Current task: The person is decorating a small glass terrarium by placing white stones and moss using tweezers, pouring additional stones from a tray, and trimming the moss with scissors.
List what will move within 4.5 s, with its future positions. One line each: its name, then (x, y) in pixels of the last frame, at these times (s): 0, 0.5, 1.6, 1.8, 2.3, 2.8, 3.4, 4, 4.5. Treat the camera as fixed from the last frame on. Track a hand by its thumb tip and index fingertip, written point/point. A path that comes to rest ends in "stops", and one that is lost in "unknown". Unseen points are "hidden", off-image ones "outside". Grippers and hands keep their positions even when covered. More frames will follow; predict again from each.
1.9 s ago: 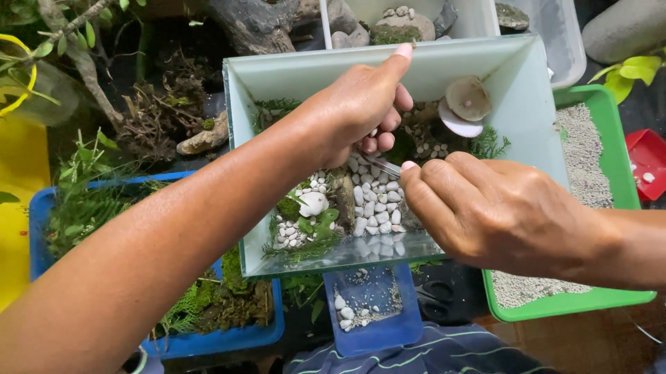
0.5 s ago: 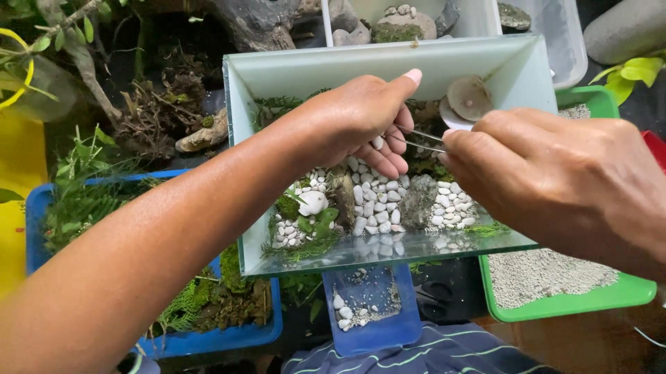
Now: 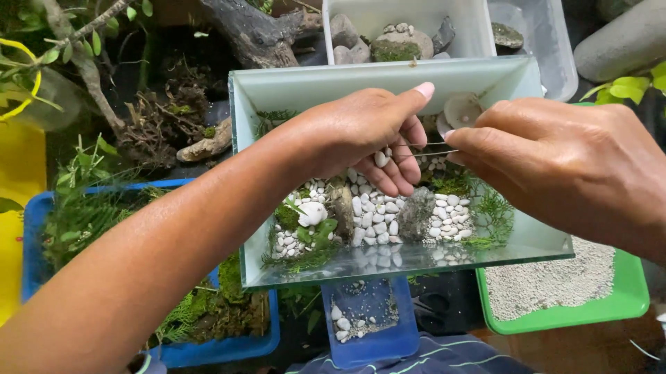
metal tweezers: (439, 149) (434, 148) (470, 170) (465, 170) hidden hidden hidden hidden (460, 159)
handful of white pebbles: (382, 157) (382, 158) hidden hidden hidden hidden hidden hidden (358, 158)
left hand: (430, 84)/(424, 150) (433, 84)/(427, 149) (430, 96)/(407, 145) (427, 105)/(400, 155) (420, 109)/(391, 158) (419, 117)/(390, 161) (418, 119)/(389, 161) (420, 116)/(392, 158) (419, 80)/(401, 155)
right hand: (469, 152)/(458, 140) (462, 160)/(450, 140) (490, 177)/(488, 159) (498, 171)/(508, 177) (484, 160)/(478, 165) (459, 152)/(455, 162) (449, 155)/(448, 162) (456, 154)/(450, 159) (482, 166)/(478, 143)

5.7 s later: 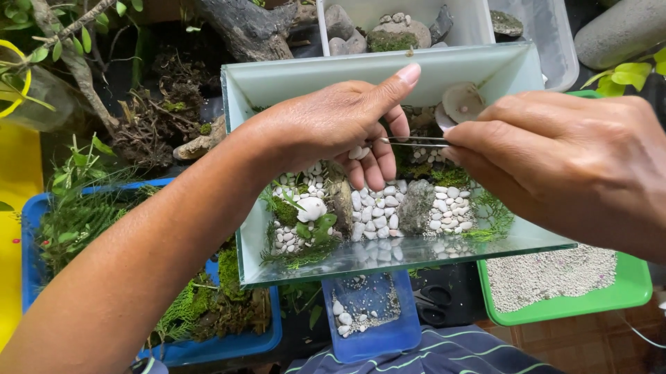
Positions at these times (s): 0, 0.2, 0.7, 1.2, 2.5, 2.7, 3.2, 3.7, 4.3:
metal tweezers: (432, 142) (450, 143) (448, 166) hidden hidden hidden hidden (416, 153) (423, 135)
small white pebble: (384, 140) (401, 139) (409, 164) hidden hidden hidden hidden hidden hidden
left hand: (416, 70)/(404, 144) (414, 85)/(399, 144) (407, 92)/(385, 142) (409, 108)/(384, 152) (411, 120)/(382, 160) (410, 121)/(381, 160) (417, 104)/(389, 154) (420, 61)/(403, 146) (415, 60)/(406, 142)
right hand: (447, 152)/(455, 136) (472, 154)/(475, 134) (471, 172)/(473, 164) (512, 181)/(509, 191) (510, 195)/(499, 208) (506, 191)/(489, 207) (525, 174)/(525, 187) (464, 142)/(442, 148) (447, 139)/(441, 123)

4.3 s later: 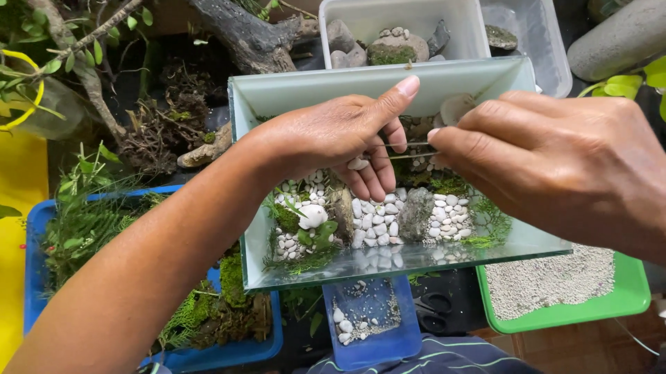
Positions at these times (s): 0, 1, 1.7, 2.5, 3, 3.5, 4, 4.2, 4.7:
metal tweezers: (421, 150) (575, 157) (550, 177) (547, 221) (535, 224) (536, 230) (567, 294) (475, 332) hidden
left hand: (412, 81)/(404, 155) (363, 135)/(404, 137) (341, 346)/(365, 336) (368, 361)/(401, 365) (356, 343)/(423, 337) (379, 267)/(429, 251) (313, 372)/(309, 360) (311, 362)/(310, 350) (328, 330)/(314, 303)
right hand: (444, 154)/(438, 139) (605, 175)/(600, 145) (583, 195)/(581, 169) (572, 239)/(572, 213) (565, 242)/(562, 215) (561, 246)/(564, 221) (569, 282)/(579, 283) (538, 355)/(497, 318) (425, 317)/(422, 310)

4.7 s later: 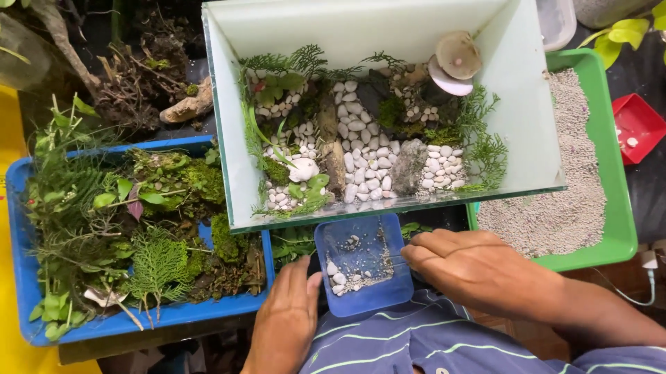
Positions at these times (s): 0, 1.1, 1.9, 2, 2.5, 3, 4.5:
metal tweezers: hidden hidden (490, 193) (469, 178) (424, 123) (423, 118) (456, 118)
small blue pebble tray: (363, 264) (372, 256) (366, 232) stops
left hand: (324, 283)/(311, 259) (343, 272)/(348, 256) (378, 268)/(374, 267) (383, 270)/(377, 272) (392, 290)/(384, 289) (395, 278)/(393, 272) (420, 257)/(415, 298)
right hand: (421, 266)/(418, 260) (428, 255)/(417, 238) (523, 217)/(504, 170) (499, 195)/(478, 158) (453, 132)/(448, 110) (453, 122)/(445, 104) (481, 129)/(472, 108)

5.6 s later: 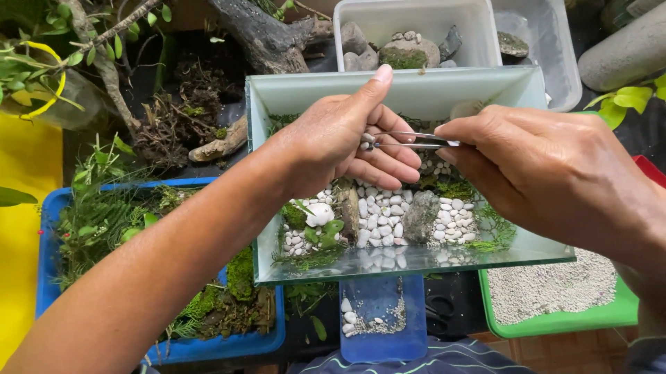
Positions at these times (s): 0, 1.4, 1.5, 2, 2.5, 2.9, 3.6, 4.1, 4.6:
metal tweezers: (425, 140) (417, 139) (416, 138) (418, 140) (415, 142) (423, 142) (413, 147) (414, 146) (446, 161)
small white pebble: hidden hidden hidden hidden hidden hidden (367, 144) (368, 145) (398, 162)
right hand: (450, 154)/(447, 133) (437, 151)/(434, 133) (436, 149)/(433, 134) (441, 151)/(436, 136) (432, 151)/(429, 137) (444, 158)/(440, 135) (440, 157)/(433, 144) (444, 153)/(429, 144) (472, 169)/(464, 147)

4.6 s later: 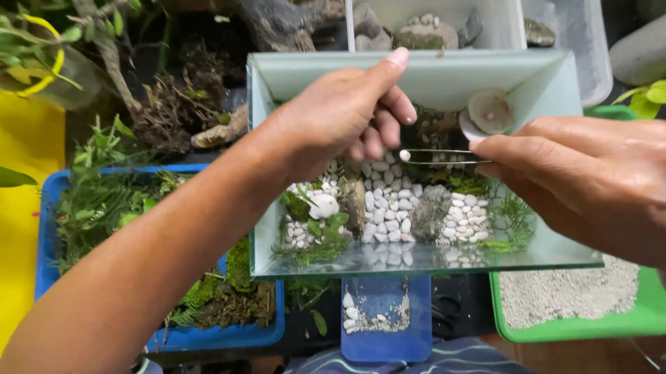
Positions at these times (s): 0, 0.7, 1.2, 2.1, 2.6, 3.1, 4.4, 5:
metal tweezers: (458, 157) hidden hidden (420, 123) (413, 121) (427, 130) hidden (411, 124)
small white pebble: hidden hidden hidden hidden (370, 117) (382, 125) hidden hidden
left hand: (403, 56)/(411, 121) (389, 121)/(421, 138) (399, 120)/(418, 135) (405, 53)/(410, 103) (402, 50)/(410, 103) (402, 54)/(408, 102) (364, 107)/(407, 102) (404, 60)/(409, 102)
right hand: (487, 166)/(479, 142) (428, 196)/(426, 199) (425, 179)/(408, 185) (445, 135)/(448, 123) (436, 133)/(440, 122) (451, 146)/(454, 134) (457, 178)/(459, 184) (452, 134)/(439, 122)

